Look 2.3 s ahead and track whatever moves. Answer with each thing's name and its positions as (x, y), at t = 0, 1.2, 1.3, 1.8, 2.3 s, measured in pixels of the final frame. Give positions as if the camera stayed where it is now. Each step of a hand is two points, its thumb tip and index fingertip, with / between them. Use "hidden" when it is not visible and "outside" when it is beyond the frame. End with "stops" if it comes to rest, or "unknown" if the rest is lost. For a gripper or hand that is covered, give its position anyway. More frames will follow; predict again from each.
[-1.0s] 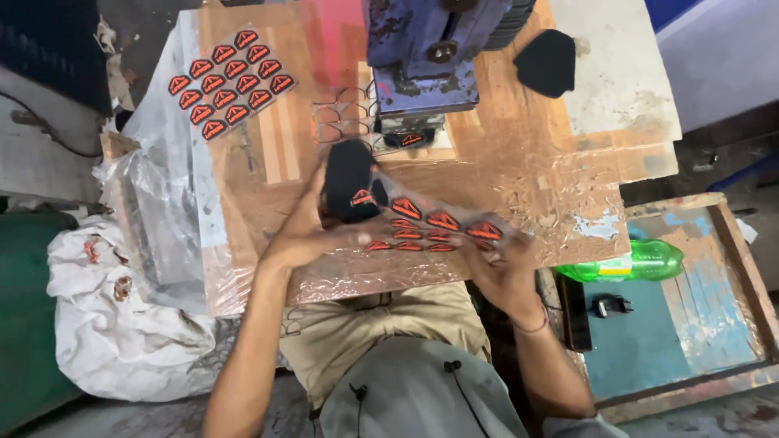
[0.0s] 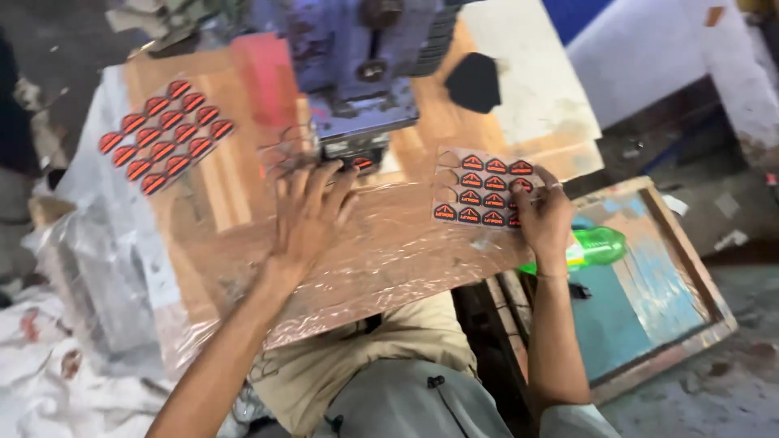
clear sheet of orange-and-black logo patches: (484, 190) (489, 191) (489, 191) (489, 191) (504, 197)
left hand: (351, 201)/(343, 168) (350, 204)/(329, 160) (351, 201)/(332, 158) (354, 203)/(335, 164) (354, 205)/(336, 167)
right hand: (519, 185)/(536, 166) (367, 215)/(372, 162) (369, 210)/(371, 162) (392, 205)/(404, 163) (531, 217)/(536, 208)

